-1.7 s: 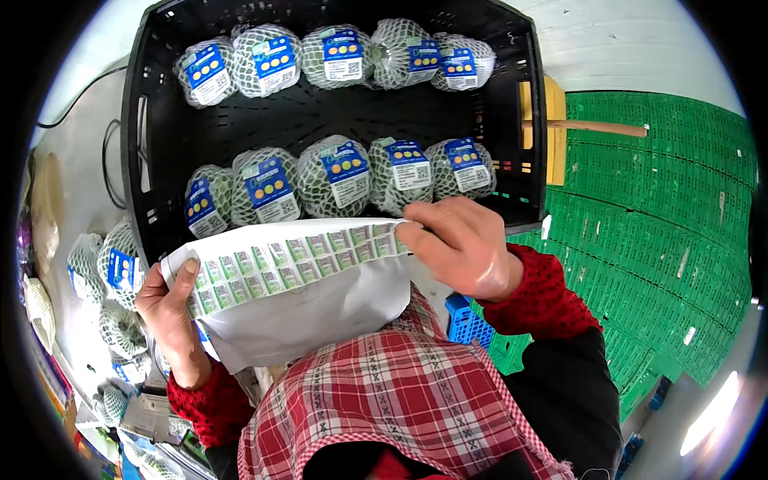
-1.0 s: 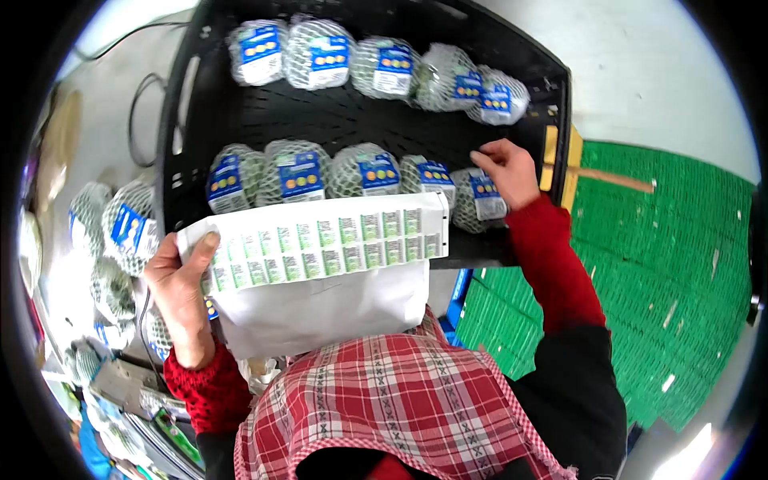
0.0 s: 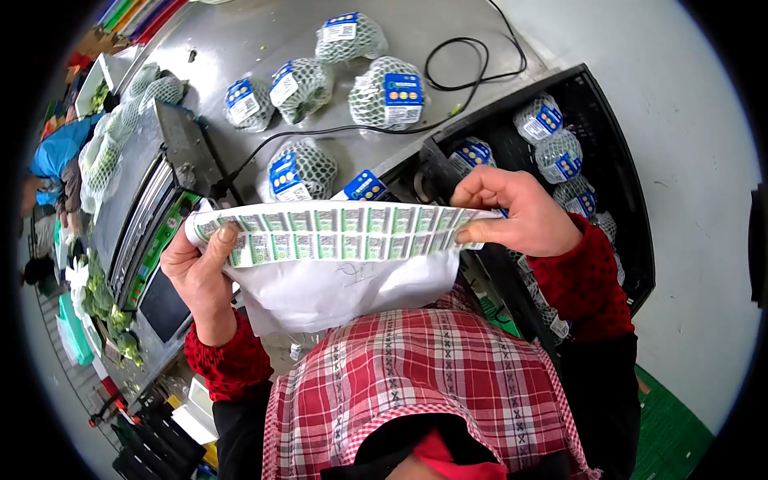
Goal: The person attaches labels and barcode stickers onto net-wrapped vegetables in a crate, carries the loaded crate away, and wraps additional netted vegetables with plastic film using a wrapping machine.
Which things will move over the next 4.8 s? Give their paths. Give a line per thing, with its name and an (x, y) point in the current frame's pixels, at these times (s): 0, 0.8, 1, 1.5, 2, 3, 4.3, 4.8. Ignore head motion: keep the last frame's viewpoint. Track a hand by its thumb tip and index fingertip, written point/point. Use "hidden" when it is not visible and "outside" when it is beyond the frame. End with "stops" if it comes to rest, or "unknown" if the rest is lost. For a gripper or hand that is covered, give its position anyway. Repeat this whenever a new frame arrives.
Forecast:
sheet of barcode stickers: (342, 258) (309, 254) (313, 250) (320, 233) (317, 231) (266, 232) (276, 225) (262, 241)
left hand: (226, 226)/(222, 213) (204, 194)/(206, 192) (205, 185)/(208, 184) (222, 155)/(225, 159) (223, 159)/(226, 161) (180, 190)/(182, 191) (165, 207)/(166, 206) (161, 223)/(163, 221)
right hand: (460, 225)/(462, 218) (339, 174)/(334, 164) (342, 168)/(340, 148) (347, 144)/(349, 134) (368, 79)/(367, 86) (345, 3)/(352, 2) (284, 60)/(288, 42) (240, 78)/(240, 60)

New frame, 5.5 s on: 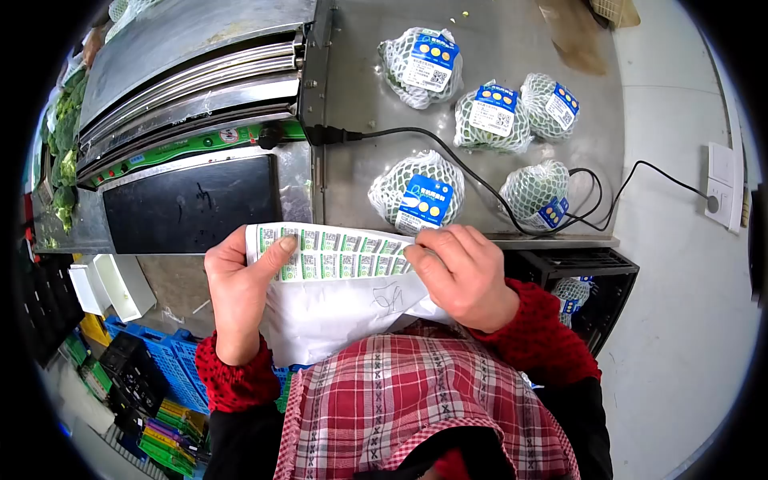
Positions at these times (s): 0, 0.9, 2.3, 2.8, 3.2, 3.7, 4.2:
sheet of barcode stickers: (342, 288) (269, 123) (551, 32) stops
labeled net-wrapped broccoli: (421, 67) (421, 67) (421, 67) (421, 67) (421, 67) (416, 62) (601, 336)
labeled net-wrapped broccoli: (492, 118) (492, 118) (577, 286) (552, 267) stops
labeled net-wrapped broccoli: (535, 196) (535, 196) (561, 327) (547, 319) stops
labeled net-wrapped broccoli: (416, 192) (428, 195) hidden (475, 224) (445, 189) (568, 366) (562, 335)
left hand: (289, 239)/(287, 236) (103, 193)/(101, 152) (563, 295)/(586, 306) (513, 207)/(513, 157) (438, 111)/(398, 90) (441, 49)/(419, 30) (607, 344)/(615, 316)
right hand: (424, 264)/(418, 250) (427, 179)/(447, 166) (575, 327)/(572, 325) (521, 304)/(561, 276) (452, 201)/(458, 169) (564, 377)/(569, 368) (565, 349)/(565, 331)

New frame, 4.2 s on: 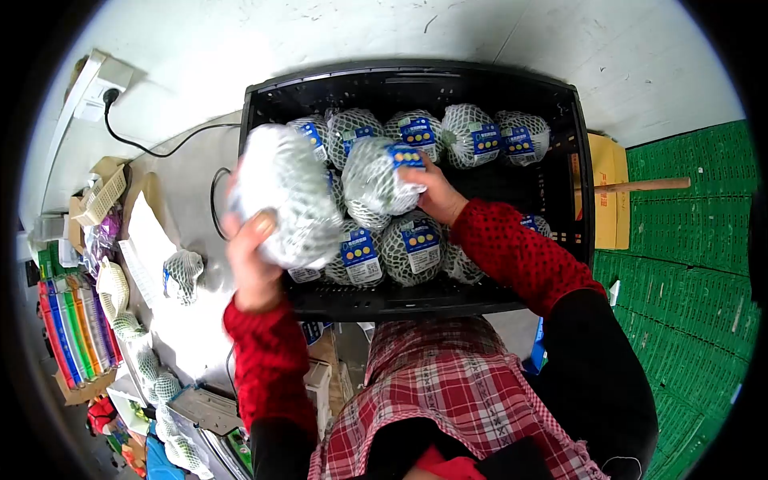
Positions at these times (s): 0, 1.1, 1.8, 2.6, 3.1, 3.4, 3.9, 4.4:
labeled net-wrapped broccoli: (286, 196) (424, 175) (420, 186) (404, 191) stops
labeled net-wrapped broccoli: (182, 276) (182, 276) (182, 276) (182, 276) (182, 276) (182, 276) (182, 293) (551, 141)
labeled net-wrapped broccoli: (366, 214) (366, 214) (369, 193) (354, 203) stops
labeled net-wrapped broccoli: (385, 174) (476, 184) (464, 196) (464, 196) (464, 196) (464, 196) (483, 188) (480, 198)
left hand: (258, 225)/(254, 174) (445, 202)/(436, 156) (365, 181)/(340, 186) (337, 185)/(321, 177) (327, 194)/(314, 179) (189, 254)/(162, 261) (173, 296)/(167, 298) (519, 182)/(490, 98)
right hand: (405, 166)/(396, 149) (474, 195)/(498, 160) (396, 162)/(403, 146) (438, 148)/(439, 136) (471, 176)/(486, 157) (468, 164)/(482, 134) (501, 166)/(533, 164) (482, 235)/(499, 196)

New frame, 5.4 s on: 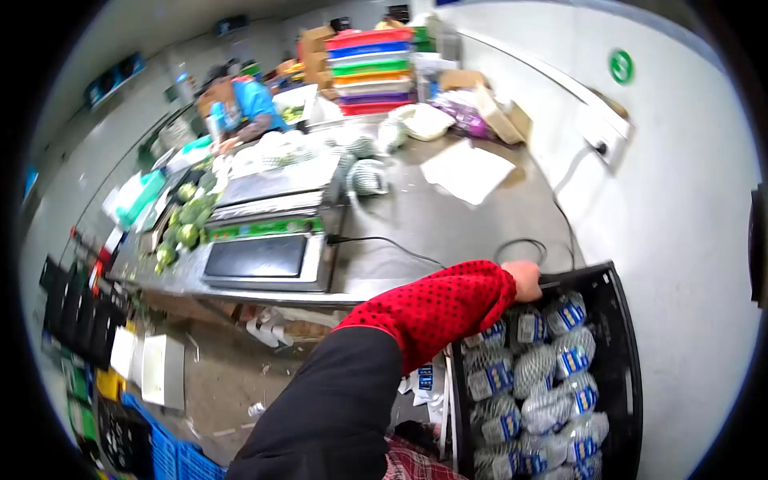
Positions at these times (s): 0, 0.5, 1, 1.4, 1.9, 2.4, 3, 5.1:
black crate of labeled broccoli: hidden hidden (505, 353) (470, 370) (256, 469) (169, 475) outside hidden

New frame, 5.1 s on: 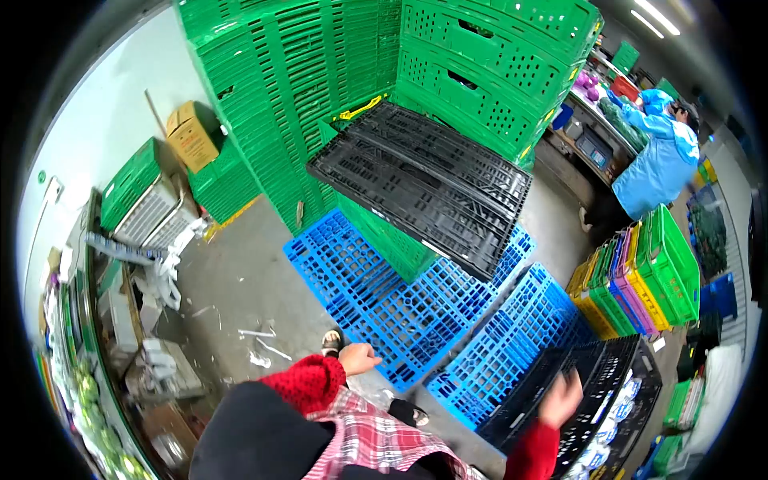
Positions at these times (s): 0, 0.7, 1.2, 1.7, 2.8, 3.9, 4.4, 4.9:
empty black folding crate: (422, 186) (354, 202) (298, 338) (206, 327) (203, 315) (233, 318) (227, 321) (231, 312)
left hand: (382, 364)/(372, 362) (271, 266)/(287, 282) (217, 339)/(233, 330) (156, 365)/(163, 360) (191, 355)/(177, 354) (201, 370)/(212, 352) (196, 361)/(213, 352) (215, 358)/(226, 364)
right hand: (562, 386)/(573, 380) (381, 144)/(408, 148) (273, 361)/(279, 347) (212, 320)/(213, 311) (278, 351)/(278, 359) (222, 299)/(229, 306) (205, 298)/(212, 309) (212, 288)/(216, 300)

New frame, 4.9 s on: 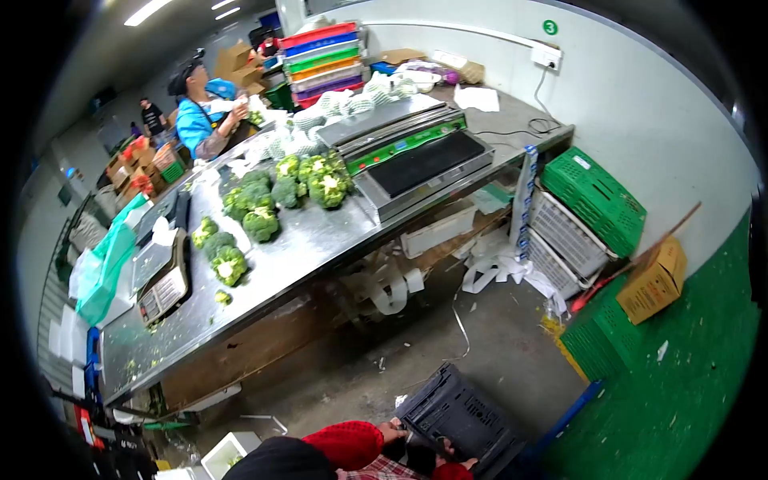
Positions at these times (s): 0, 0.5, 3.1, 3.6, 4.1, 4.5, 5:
empty black folding crate: (462, 426) (524, 352) (595, 152) stops
unlabeled broccoli in foam net: hidden hidden (432, 92) (427, 109) (425, 101) (383, 82) (375, 110)
left hand: (408, 429)/(400, 435) (454, 392)/(448, 367) unknown
right hand: (494, 431)/(478, 427) (591, 353)/(572, 353) unknown

